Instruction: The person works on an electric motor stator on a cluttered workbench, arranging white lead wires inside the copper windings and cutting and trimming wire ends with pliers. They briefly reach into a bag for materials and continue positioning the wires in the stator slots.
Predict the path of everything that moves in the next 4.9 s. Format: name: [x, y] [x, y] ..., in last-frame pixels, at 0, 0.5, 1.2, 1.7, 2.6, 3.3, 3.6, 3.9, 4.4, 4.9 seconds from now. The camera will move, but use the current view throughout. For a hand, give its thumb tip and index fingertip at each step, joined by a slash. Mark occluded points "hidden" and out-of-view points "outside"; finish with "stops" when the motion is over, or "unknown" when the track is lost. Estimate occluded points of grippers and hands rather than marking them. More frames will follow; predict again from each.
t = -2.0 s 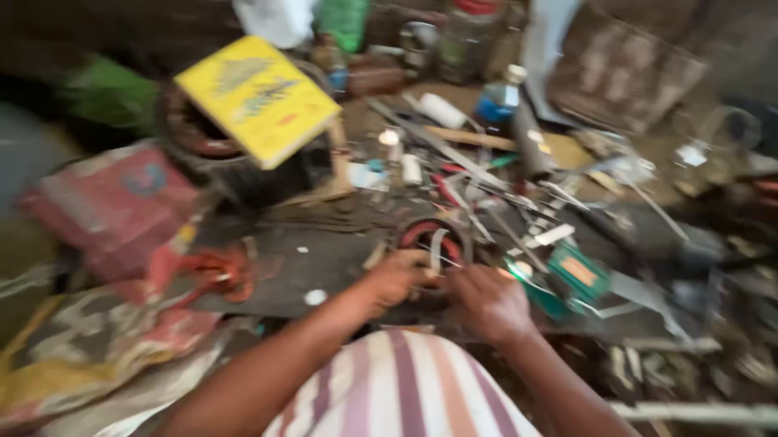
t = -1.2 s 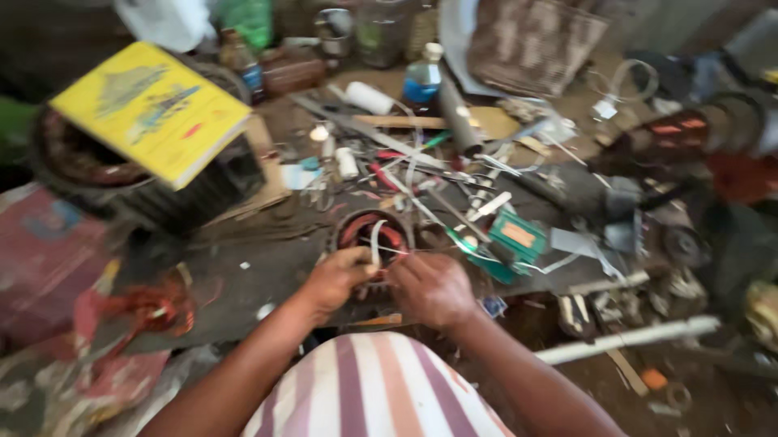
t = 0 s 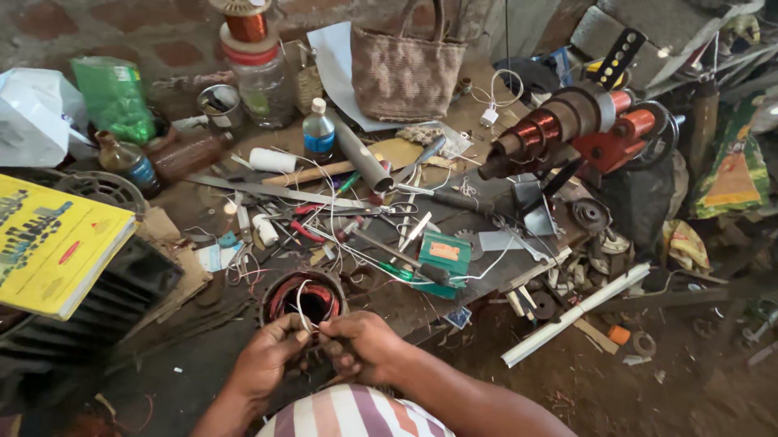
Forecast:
brown patterned handbag: [406, 75] [406, 75] [408, 69] [419, 96] [448, 97] [457, 102] [455, 99] [454, 96] [435, 78] [428, 90]
left hand: [307, 333]/[314, 331] [303, 337]/[307, 336] [308, 284]/[309, 289] [372, 192]/[366, 196] [426, 65]/[414, 76] [432, 76]/[419, 91] [426, 62]/[413, 83] [427, 67]/[413, 89] [396, 60]/[389, 76] [380, 41]/[373, 35]
right hand: [323, 322]/[327, 340] [311, 349]/[318, 338] [404, 10]/[417, 15] [408, 108]/[402, 120] [454, 188]/[452, 192] [363, 115]/[364, 115] [362, 144]/[370, 155] [404, 131]/[421, 140] [395, 117]/[388, 110] [476, 234]/[470, 228]

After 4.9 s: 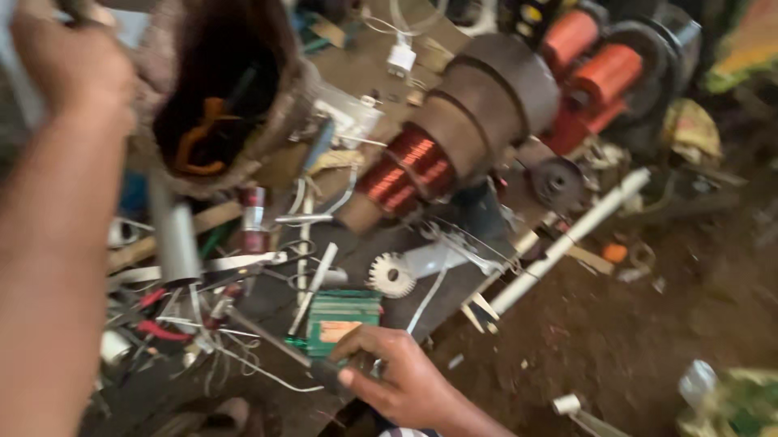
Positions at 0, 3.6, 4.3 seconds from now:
brown patterned handbag: [219, 97] [302, 141] [302, 141]
right hand: [343, 372]/[338, 354] outside [247, 365]/[251, 342]

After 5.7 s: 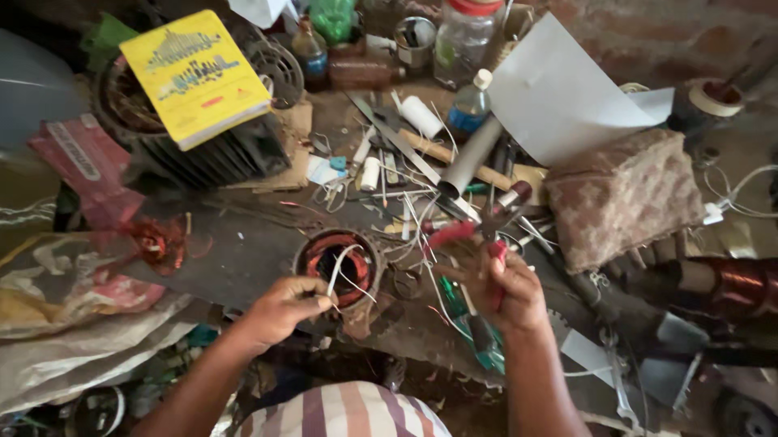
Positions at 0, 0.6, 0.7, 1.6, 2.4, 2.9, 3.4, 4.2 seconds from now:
red-handled cutters: [480, 233] [421, 338] [413, 336] [381, 319] [379, 321] [393, 346] [391, 345] [526, 409]
right hand: [498, 261]/[478, 261] [447, 369]/[421, 333] [441, 369]/[420, 329] [409, 348]/[400, 323] [407, 352]/[397, 324] [416, 374]/[401, 363] [409, 379]/[413, 337] outside/[506, 427]

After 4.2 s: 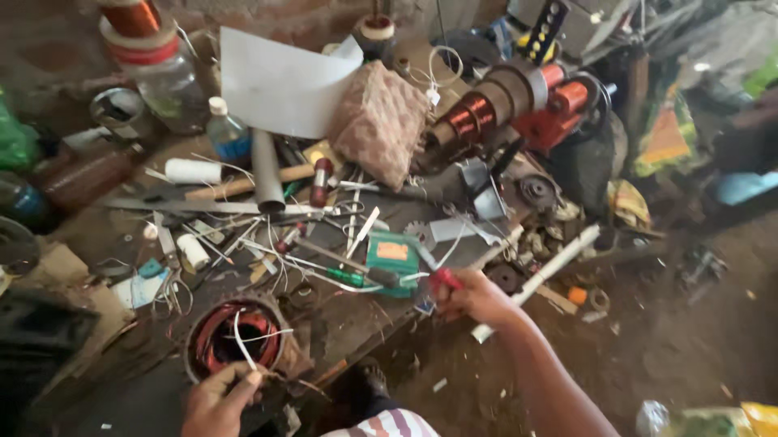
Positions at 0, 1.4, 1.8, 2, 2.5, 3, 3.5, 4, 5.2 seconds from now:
brown patterned handbag: [381, 125] [336, 77] [379, 38] [356, 78] [357, 89] stops
red-handled cutters: [438, 272] hidden [441, 236] stops
white sleeved lead wire: [239, 340] [201, 369] [231, 352] [239, 341] [239, 333] [242, 344] [249, 356] [251, 352] [252, 330]
left hand: [254, 373]/[261, 374] [232, 384]/[234, 387] [254, 375]/[260, 380] [261, 362]/[267, 367] [259, 352]/[267, 357] [262, 369]/[267, 380] [269, 379]/[275, 389] [271, 374]/[277, 386] [265, 365]/[276, 368]
right hand: [450, 307]/[441, 298] [305, 36]/[315, 31] [319, 2]/outside [313, 83]/[317, 83] [302, 314]/[273, 307] [298, 155]/[299, 151] [305, 161]/[306, 160] [290, 92]/[294, 99] [392, 323]/[374, 287]

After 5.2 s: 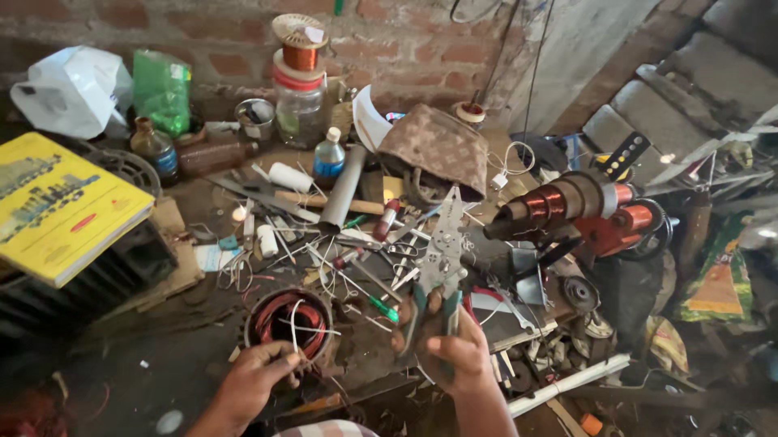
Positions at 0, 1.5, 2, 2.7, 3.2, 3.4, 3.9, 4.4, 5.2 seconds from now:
green-handled wire stripper pliers: [440, 269] [346, 318] [439, 315] [401, 371] [390, 371] [390, 370] [392, 372] [397, 380] [407, 386]
left hand: [294, 358]/[300, 366] [359, 337]/[356, 299] [286, 328]/[284, 301] [307, 348]/[310, 358] [309, 351]/[314, 356] [310, 351]/[316, 355] [310, 349]/[315, 355] [315, 358]/[319, 356] [404, 379]/[406, 359]
right hand: [438, 345]/[430, 310] [363, 377]/[362, 326] [410, 389]/[403, 336] [436, 416]/[429, 364] [419, 411]/[418, 362] [420, 411]/[419, 359] [427, 411]/[415, 352] [446, 396]/[422, 405] [441, 403]/[418, 394]

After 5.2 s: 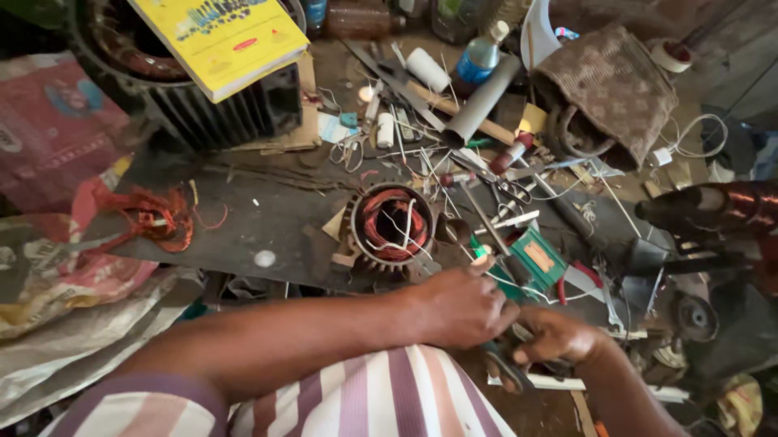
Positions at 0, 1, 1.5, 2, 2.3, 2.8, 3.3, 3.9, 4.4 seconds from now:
green-handled wire stripper pliers: [489, 328] [485, 302] [471, 319] [511, 303] [554, 307] [613, 311] [575, 327] [456, 308] [453, 302]
left hand: [491, 321]/[500, 304] [404, 255]/[400, 262] [408, 260]/[405, 262] [405, 252]/[399, 263] [404, 248]/[397, 260] [516, 312]/[524, 273] [433, 224]/[435, 206] [402, 248]/[400, 248] [408, 248]/[396, 256]
right hand: [518, 360]/[490, 339] [512, 344]/[524, 302] [498, 382]/[492, 310] [522, 380]/[523, 357] [553, 402]/[543, 386] [575, 412]/[564, 379] [532, 379]/[536, 325] [467, 354]/[493, 295] [464, 352]/[487, 298]

